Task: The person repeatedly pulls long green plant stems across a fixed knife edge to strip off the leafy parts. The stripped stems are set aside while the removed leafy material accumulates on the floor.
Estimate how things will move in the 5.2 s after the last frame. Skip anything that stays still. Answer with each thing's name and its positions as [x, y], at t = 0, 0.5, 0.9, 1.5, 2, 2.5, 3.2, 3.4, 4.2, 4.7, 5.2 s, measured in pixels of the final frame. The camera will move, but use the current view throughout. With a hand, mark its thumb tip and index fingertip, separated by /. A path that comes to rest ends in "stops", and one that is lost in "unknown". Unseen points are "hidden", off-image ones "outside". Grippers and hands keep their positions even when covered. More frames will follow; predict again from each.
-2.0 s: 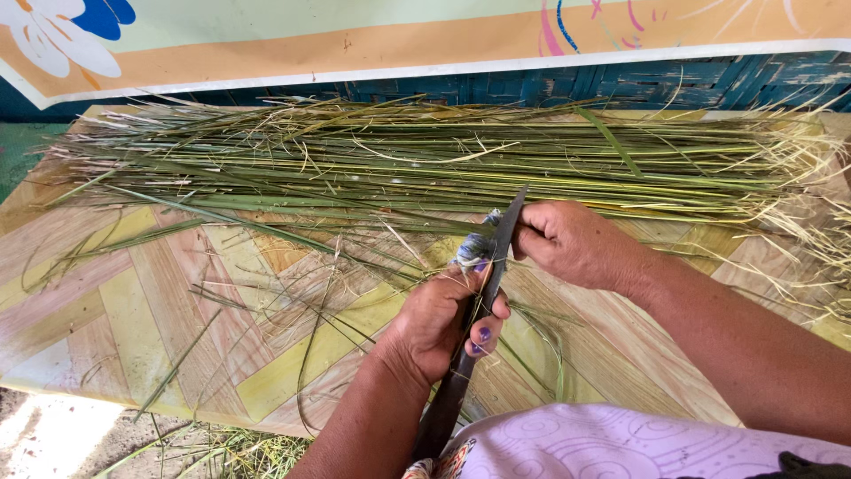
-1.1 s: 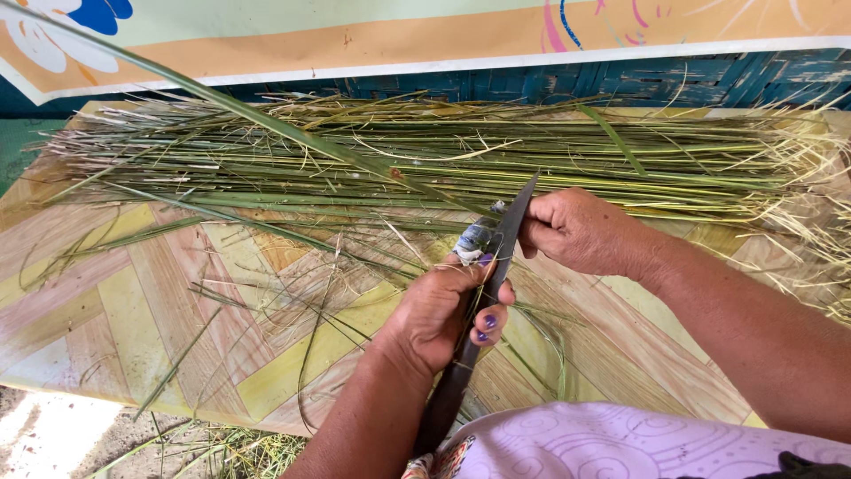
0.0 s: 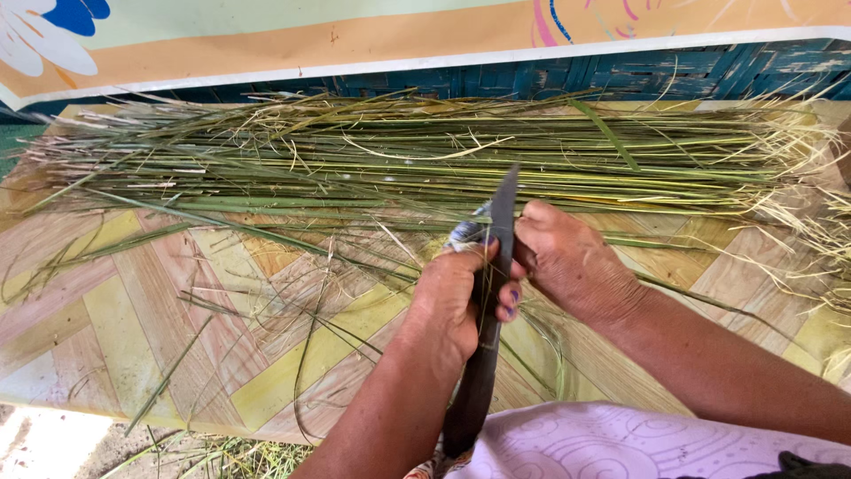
dark-handled knife: [488, 310] [437, 291] [326, 276] [316, 271] [264, 292] [249, 305] [302, 248] [383, 294] [430, 315] [464, 319] [362, 271]
long green leafy stem: [346, 206] [360, 214] [315, 223] [340, 226] [358, 233] [372, 247] [352, 229] [336, 200] [333, 204] [323, 176] [322, 185]
left hand: [490, 243]/[506, 258] [432, 238]/[438, 237] [312, 226]/[320, 228] [303, 227]/[305, 223] [250, 252]/[251, 246] [259, 260]/[247, 260] [293, 197]/[299, 198] [403, 243]/[407, 246] [429, 261]/[433, 262] [472, 270]/[473, 266] [362, 219]/[368, 212]
right hand: [523, 254]/[518, 254] [514, 239]/[514, 252] [530, 249]/[510, 243] [525, 247]/[508, 244] [559, 224]/[536, 236] [534, 234]/[524, 241] [518, 272]/[497, 277] [499, 255]/[485, 258] [482, 252]/[472, 260] [501, 252]/[481, 262] [511, 260]/[495, 258]

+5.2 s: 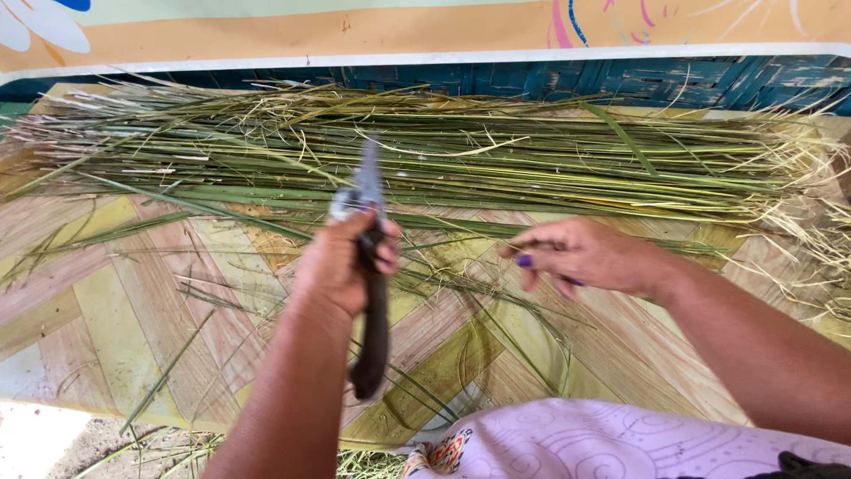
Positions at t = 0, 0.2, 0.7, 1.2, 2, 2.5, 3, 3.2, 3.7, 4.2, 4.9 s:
dark-handled knife: [371, 266] [449, 298] [359, 262] [336, 268] [237, 293] [438, 292] [282, 284] [419, 291] [310, 225] [390, 258] [404, 289]
long green leafy stem: [332, 178] [336, 163] [363, 209] [358, 221] [391, 216] [368, 203] [403, 158] [351, 197] [378, 187] [392, 137] [454, 242]
left hand: [372, 213]/[377, 206] [452, 243]/[454, 241] [347, 212]/[352, 209] [321, 215]/[322, 215] [222, 242]/[233, 243] [446, 245]/[446, 243] [271, 231]/[273, 233] [418, 244]/[421, 243] [281, 174]/[287, 173] [383, 219]/[403, 228] [398, 229]/[409, 246]
right hand: [522, 257]/[505, 255] [477, 232]/[460, 231] [516, 249]/[495, 252] [508, 260]/[494, 242] [561, 201]/[544, 207] [505, 229]/[489, 237] [537, 207]/[518, 210] [484, 233]/[470, 233] [521, 207]/[521, 232] [618, 94]/[597, 99] [514, 248]/[494, 273]

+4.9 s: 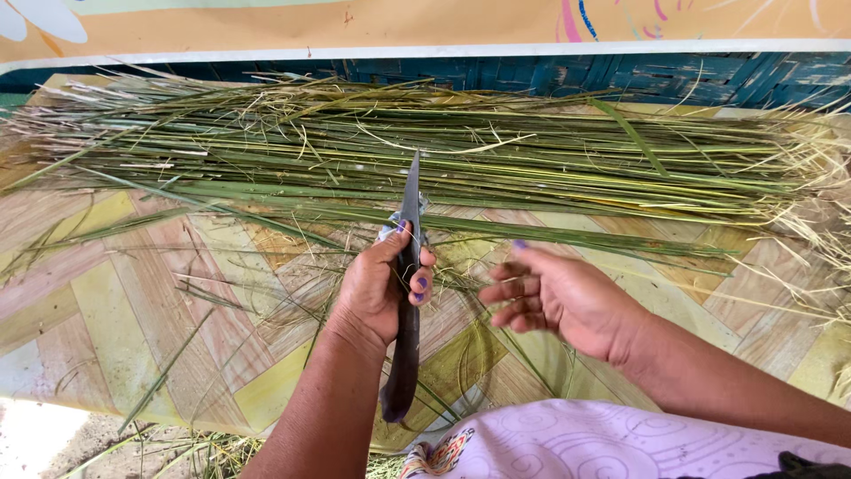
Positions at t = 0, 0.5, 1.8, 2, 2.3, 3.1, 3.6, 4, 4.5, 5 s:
dark-handled knife: [408, 286] [419, 299] [344, 271] [411, 305] [383, 286] [401, 267] [459, 316] [336, 270] [425, 298] [463, 306]
long green leafy stem: [459, 239] [372, 212] [394, 232] [388, 219] [405, 221] [377, 195] [412, 202] [428, 218] [431, 232] [453, 220]
left hand: [403, 226]/[414, 242] [423, 234]/[431, 242] [328, 228]/[333, 224] [416, 246]/[422, 247] [386, 229]/[397, 229] [384, 216]/[389, 217] [468, 256]/[473, 261] [320, 225]/[329, 221] [432, 236]/[434, 242] [475, 241]/[479, 246]
right hand: [519, 247]/[499, 271] [474, 227]/[458, 219] [515, 250]/[504, 253] [510, 248]/[501, 252] [529, 257]/[513, 261] [460, 239]/[446, 244] [490, 242]/[481, 256] [501, 262]/[499, 276] [481, 251]/[472, 260] [492, 233]/[480, 241]

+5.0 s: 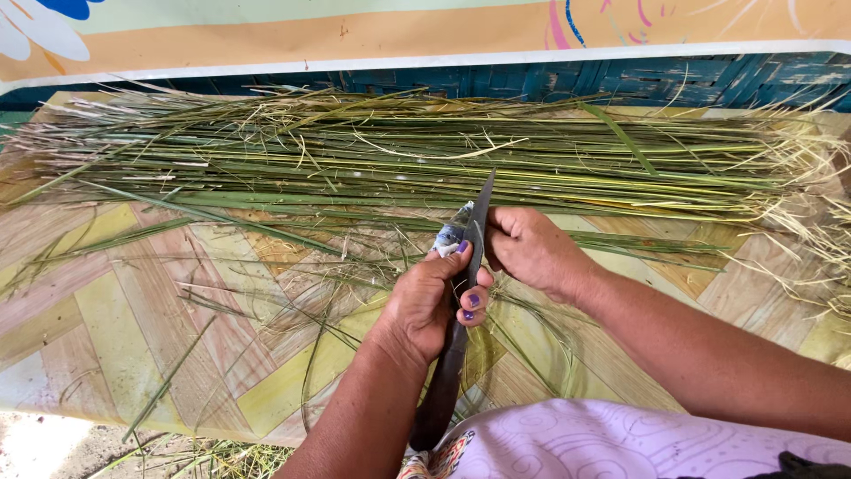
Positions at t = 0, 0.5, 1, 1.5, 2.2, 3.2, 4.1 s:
dark-handled knife: [457, 311] [465, 303] [453, 292] [421, 306] [527, 278] [832, 372] outside
long green leafy stem: [445, 226] [466, 232] [488, 239] [538, 255] hidden hidden outside
left hand: [467, 247]/[471, 251] [469, 239]/[476, 251] [464, 248]/[464, 250] [425, 243]/[427, 246] [546, 217]/[548, 233] outside outside
right hand: [484, 238]/[473, 246] [492, 250]/[479, 261] [488, 228]/[498, 261] [509, 245]/[485, 241] [659, 277]/[625, 239] outside outside

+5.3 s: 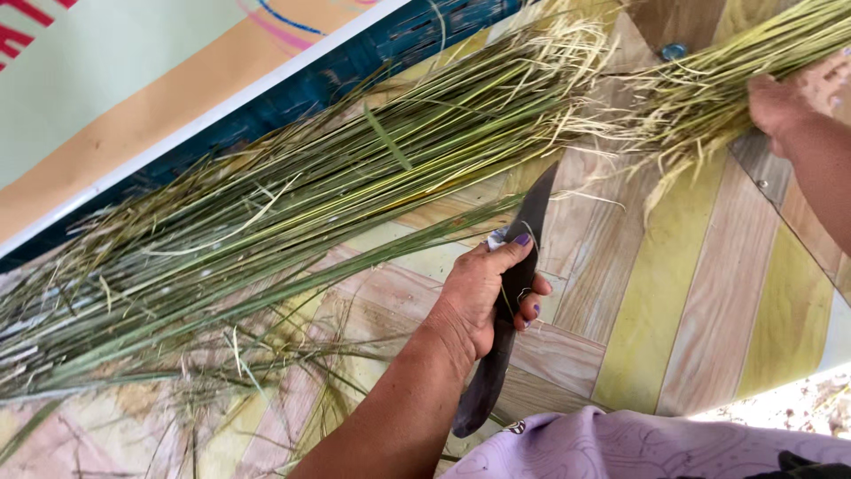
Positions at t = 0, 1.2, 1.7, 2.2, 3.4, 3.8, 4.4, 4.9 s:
dark-handled knife: [507, 301] [297, 397] [213, 410] [186, 409] [183, 371] [186, 386] [189, 433] [237, 396]
long green leafy stem: hidden [226, 266] [63, 272] [11, 201] [0, 343] [29, 355] outside outside
bundle of stripped yellow-green stems: [758, 69] [414, 273] stops
left hand: [526, 236]/[527, 253] [274, 333]/[290, 339] [183, 353]/[207, 365] [164, 364]/[191, 372] [153, 321]/[168, 320] [170, 332]/[184, 327] [170, 387]/[194, 362] [211, 343]/[226, 336]
right hand: [757, 79]/outside [422, 216]/[414, 205] [264, 162]/[243, 150] [252, 227]/[247, 227] [237, 334]/[242, 326] [261, 301]/[259, 291] [236, 308]/[235, 320] [222, 334]/[225, 332]

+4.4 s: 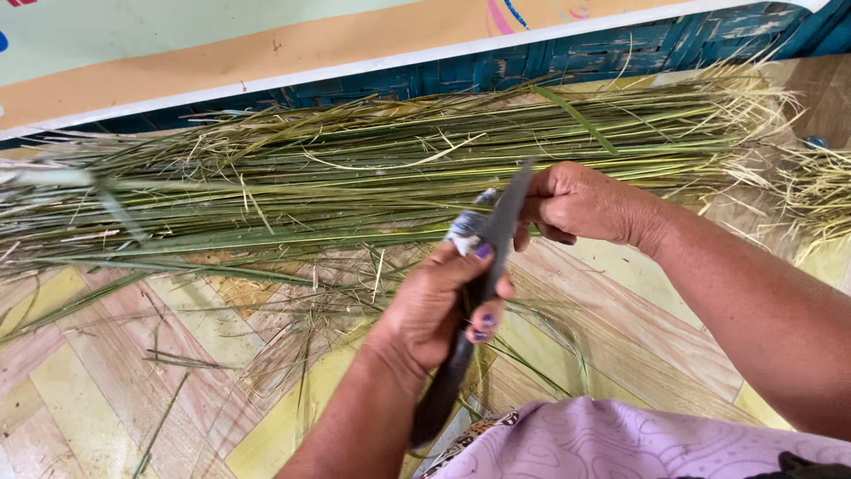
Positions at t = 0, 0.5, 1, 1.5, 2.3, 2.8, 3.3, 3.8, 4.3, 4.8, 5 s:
dark-handled knife: [475, 303] [464, 298] [454, 308] [323, 286] [253, 298] [301, 288] [159, 309] [370, 265] [261, 250] [420, 284] [315, 262]
long green leafy stem: [286, 190] [275, 214] [265, 216] [311, 231] [345, 225] [340, 250] [353, 201] [286, 162] [294, 185] [274, 174] [327, 187]
left hand: [480, 255]/[490, 244] [459, 243]/[465, 242] [445, 245]/[453, 253] [302, 237]/[303, 233] [234, 257]/[239, 256] [279, 245]/[283, 244] [125, 275]/[138, 274] [369, 224]/[371, 224] [247, 196]/[253, 191] [415, 216]/[431, 226] [300, 210]/[306, 207]
right hand: [519, 213]/[503, 225] [497, 232]/[482, 235] [476, 229]/[466, 236] [512, 221]/[496, 226] [579, 195]/[564, 197] [496, 226]/[484, 234] [570, 149]/[559, 158] [440, 192]/[427, 197] [521, 210]/[506, 221] [480, 209]/[467, 210] [510, 202]/[493, 201]

